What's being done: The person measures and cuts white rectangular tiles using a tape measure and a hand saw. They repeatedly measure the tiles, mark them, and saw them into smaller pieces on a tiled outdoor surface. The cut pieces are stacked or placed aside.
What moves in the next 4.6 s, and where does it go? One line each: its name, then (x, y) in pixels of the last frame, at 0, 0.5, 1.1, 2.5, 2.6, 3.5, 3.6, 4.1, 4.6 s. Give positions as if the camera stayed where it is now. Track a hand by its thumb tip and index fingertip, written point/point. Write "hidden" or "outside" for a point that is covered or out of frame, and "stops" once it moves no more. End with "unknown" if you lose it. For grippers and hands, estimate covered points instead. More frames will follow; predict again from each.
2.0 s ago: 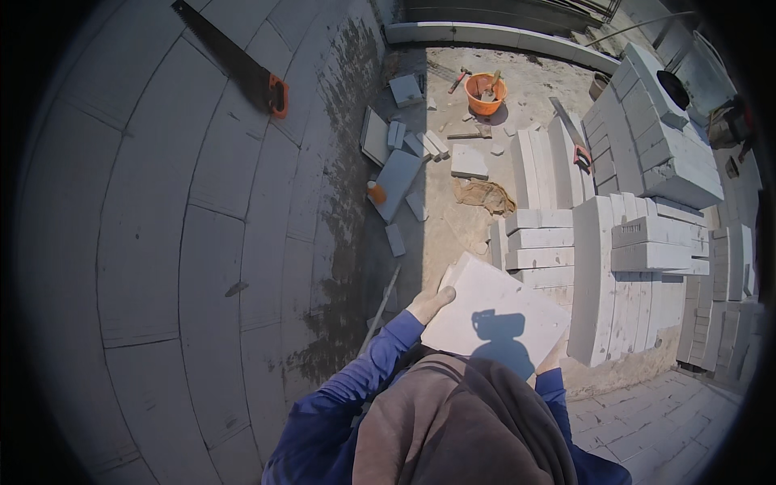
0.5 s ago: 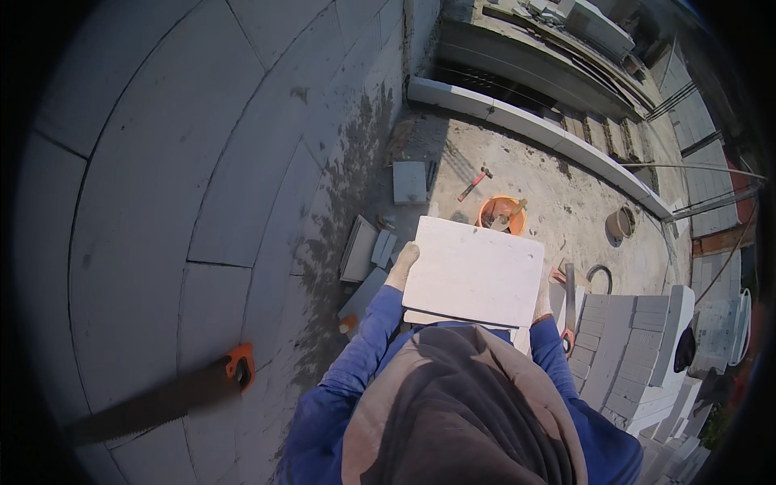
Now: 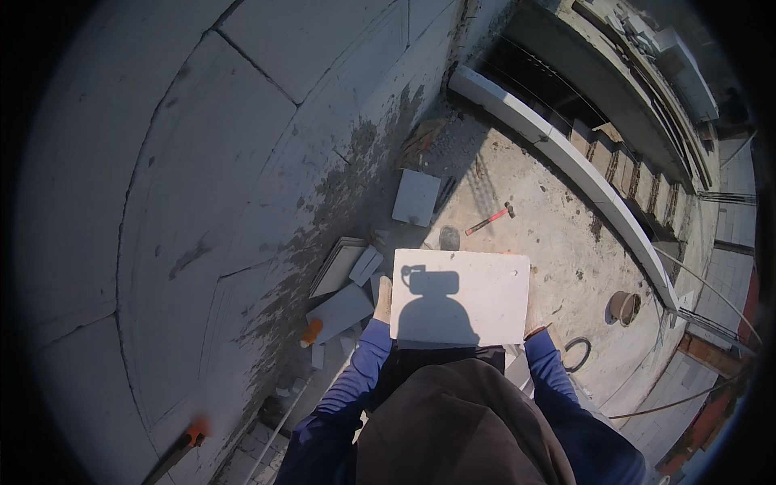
white concrete block: (461, 298) (474, 218) (427, 195) (398, 193) stops
pair of dark metal chisels: (445, 194) (445, 194) (445, 194) (445, 194) (445, 194) (486, 266) hidden hidden hidden
left hand: (382, 274)/(413, 269) (419, 239)/(440, 232) (395, 229)/(409, 220) (373, 220)/(378, 224) (372, 221)/(377, 226) (381, 323)/(372, 335) (377, 323)/(367, 333) (343, 329)/(334, 324) (328, 305)/(328, 309)
right hand: (529, 276)/(508, 272) (497, 177)/(492, 184) (424, 160)/(424, 158) (419, 203)/(417, 212) (418, 204)/(424, 206) (465, 255)/(469, 257) (479, 272)/(480, 276) (440, 366)/(446, 368) (397, 439)/(395, 436)

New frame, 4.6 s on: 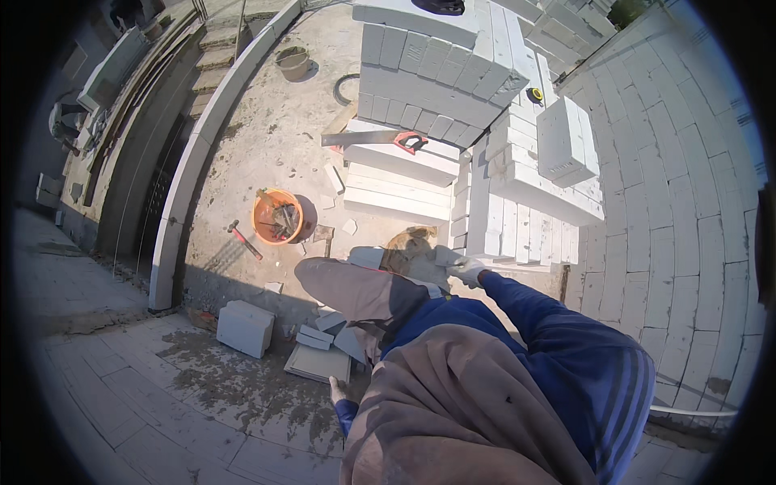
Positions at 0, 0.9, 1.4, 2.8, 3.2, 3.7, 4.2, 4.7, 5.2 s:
white concrete block: (580, 141) (580, 141) (586, 131) (563, 146) (491, 173) (284, 305) (242, 331) (245, 323) (245, 323)
white concrete block: (558, 138) (558, 138) (559, 130) (364, 319) (370, 384) (416, 393) (441, 378) (337, 374) (214, 335)
left hand: (328, 375)/(339, 371) (341, 340)/(341, 340) (576, 156)/(551, 131) (410, 337)/(359, 342) (400, 385)/(369, 396) (442, 388)/(421, 406) (455, 377)/(449, 398) (356, 378)/(336, 393) (238, 339)/(217, 341)
right hand: (449, 271)/(454, 270) (581, 137)/(593, 148) (574, 139)/(587, 145) (561, 139)/(565, 140) (509, 189)/(519, 168) (286, 293)/(289, 288) (248, 324)/(247, 314) (325, 302)/(326, 285) (479, 258)/(490, 242)

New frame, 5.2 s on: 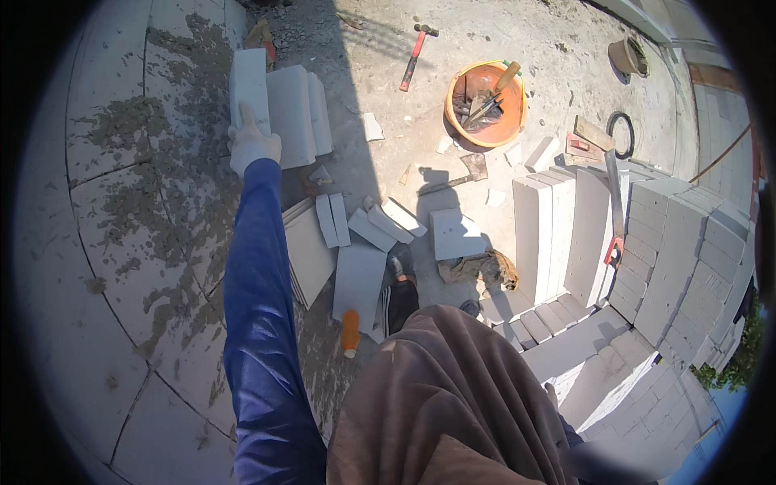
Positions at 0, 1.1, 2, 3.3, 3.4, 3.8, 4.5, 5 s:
white concrete block: (250, 92) (279, 116) (279, 116) (279, 116) (279, 116) (279, 116) (279, 116) hidden
yellow and black tape measure: (660, 358) (660, 358) (660, 358) (567, 374) (566, 376) (575, 342) (588, 222) (512, 134)
left hand: (272, 137)/(244, 105) (376, 342)/(361, 322) (377, 450)/(360, 439) (333, 373)/(316, 355) (332, 372)/(316, 352) (238, 365)/(244, 354) (236, 172)/(221, 170) (310, 20)/(311, 5)
right hand: (533, 388)/(544, 383) (520, 414)/(521, 408) (651, 322)/(652, 334) (563, 354)/(556, 354) (563, 354)/(556, 355) (535, 338)/(544, 331) (565, 220)/(555, 230) (475, 145)/(472, 173)

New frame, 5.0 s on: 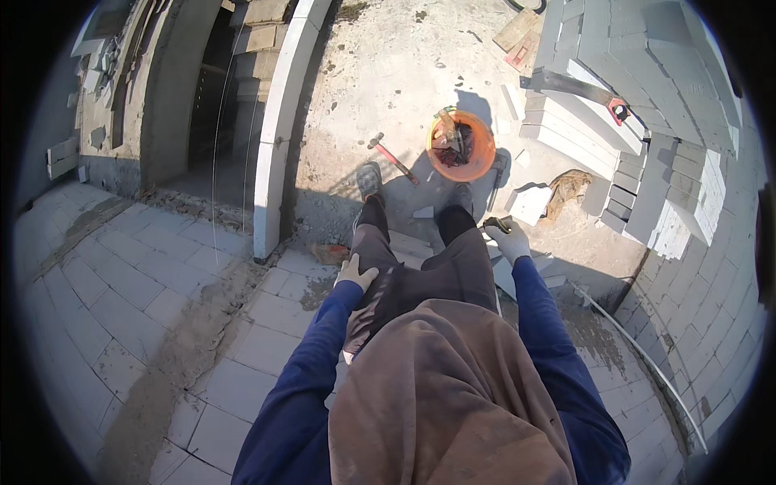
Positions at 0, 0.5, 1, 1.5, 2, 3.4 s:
yellow and black tape measure: (497, 226) (463, 162) hidden hidden hidden hidden
black rectangular case: hidden hidden hidden (460, 140) (453, 160) (461, 322)
left hand: (377, 272)/(353, 253) (361, 208)/(345, 190) (366, 197)/(354, 179) (370, 188)/(356, 173) (400, 180)/(386, 153) (426, 316)/(419, 300)
right hand: (489, 230)/(500, 226) (457, 170)/(473, 168) (466, 136)/(467, 130) (469, 138)/(475, 138) (463, 171)/(460, 167) (467, 330)/(497, 343)

